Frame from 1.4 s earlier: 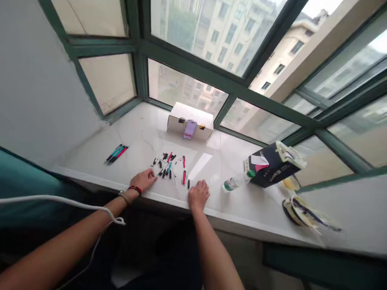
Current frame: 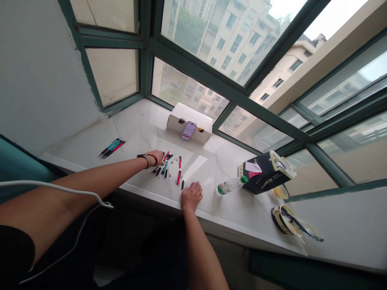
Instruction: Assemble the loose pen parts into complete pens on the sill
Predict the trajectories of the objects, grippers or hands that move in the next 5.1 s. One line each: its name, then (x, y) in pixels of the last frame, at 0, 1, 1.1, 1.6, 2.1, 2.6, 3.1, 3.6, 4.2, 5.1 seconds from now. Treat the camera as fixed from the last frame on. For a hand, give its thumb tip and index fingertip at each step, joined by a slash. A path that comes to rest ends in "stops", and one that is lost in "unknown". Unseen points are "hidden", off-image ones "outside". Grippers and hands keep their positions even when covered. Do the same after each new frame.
thin white pen barrel: hidden (138, 170) (138, 171) (136, 171) (135, 171) (142, 142) hidden hidden (141, 155) (127, 166)
left hand: (165, 166)/(161, 162) (142, 172)/(140, 170) (141, 173)/(139, 171) (139, 175)/(138, 172) (138, 176)/(139, 173) (145, 144)/(144, 145) unknown
right hand: (191, 188)/(192, 184) (191, 189)/(192, 184) (191, 189)/(192, 184) (190, 189)/(192, 184) (190, 188)/(192, 184) (191, 188)/(192, 184) (191, 188)/(192, 183) (190, 188)/(192, 183) (190, 188)/(192, 183) (175, 180)/(176, 178)

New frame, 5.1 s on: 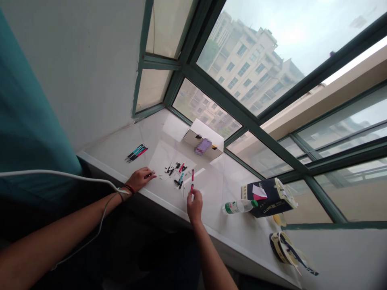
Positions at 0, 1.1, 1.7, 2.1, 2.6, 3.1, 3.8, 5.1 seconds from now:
right hand: (191, 194)/(191, 192) (161, 170)/(159, 166) (165, 175)/(163, 169) (163, 179)/(160, 180) (160, 177)/(160, 177) (156, 173)/(157, 173) (156, 173)/(157, 173) (166, 178)/(164, 179)

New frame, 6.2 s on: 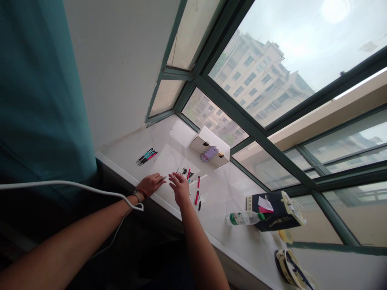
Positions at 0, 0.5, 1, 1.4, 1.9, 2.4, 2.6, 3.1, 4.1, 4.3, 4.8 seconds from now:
right hand: (173, 176)/(173, 174) (167, 175)/(165, 176) (173, 187)/(172, 185) (178, 200)/(176, 200) (178, 201)/(176, 201) (195, 201)/(194, 200) (197, 202)/(196, 201) (194, 202)/(194, 200) (173, 168)/(172, 167) stops

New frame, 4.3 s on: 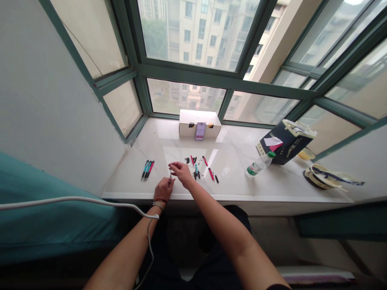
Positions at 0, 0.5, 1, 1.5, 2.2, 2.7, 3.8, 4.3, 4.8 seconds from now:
black pen grip: hidden hidden hidden hidden hidden (190, 169) (171, 167) (171, 168) (171, 173)
right hand: (170, 166)/(169, 166) (171, 167)/(170, 167) (170, 170)/(169, 168) (206, 161)/(205, 163) (198, 177)/(199, 176) (188, 169)/(186, 169) (177, 165)/(170, 166) (178, 166)/(170, 169) (174, 172)/(168, 173)

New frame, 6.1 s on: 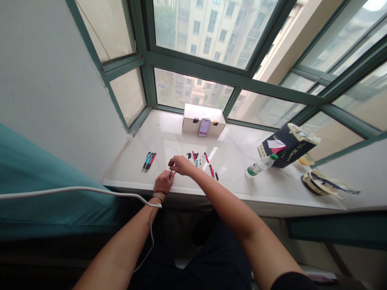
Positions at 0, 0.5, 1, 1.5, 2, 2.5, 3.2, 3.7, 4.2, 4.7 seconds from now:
black pen grip: (172, 168) (171, 168) (172, 168) (172, 169) (184, 174) (183, 174) (181, 174) (180, 176) (181, 174) hidden
right hand: (172, 167)/(169, 166) (170, 166)/(172, 166) (168, 166)/(172, 167) (171, 171)/(169, 165) (183, 169)/(186, 173) (180, 175)/(182, 179) stops

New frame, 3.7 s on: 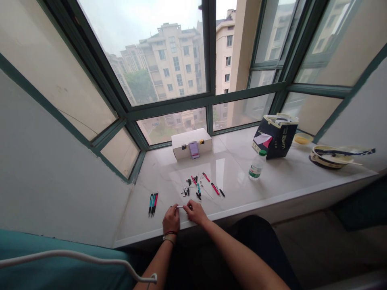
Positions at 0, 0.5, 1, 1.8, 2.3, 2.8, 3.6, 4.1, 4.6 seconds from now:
right hand: (185, 206)/(186, 208) (185, 205)/(186, 207) (185, 206)/(186, 207) (185, 207)/(187, 209) (185, 206)/(187, 209) (196, 207)/(197, 209) (205, 184)/(203, 183) (204, 183)/(202, 184) unknown

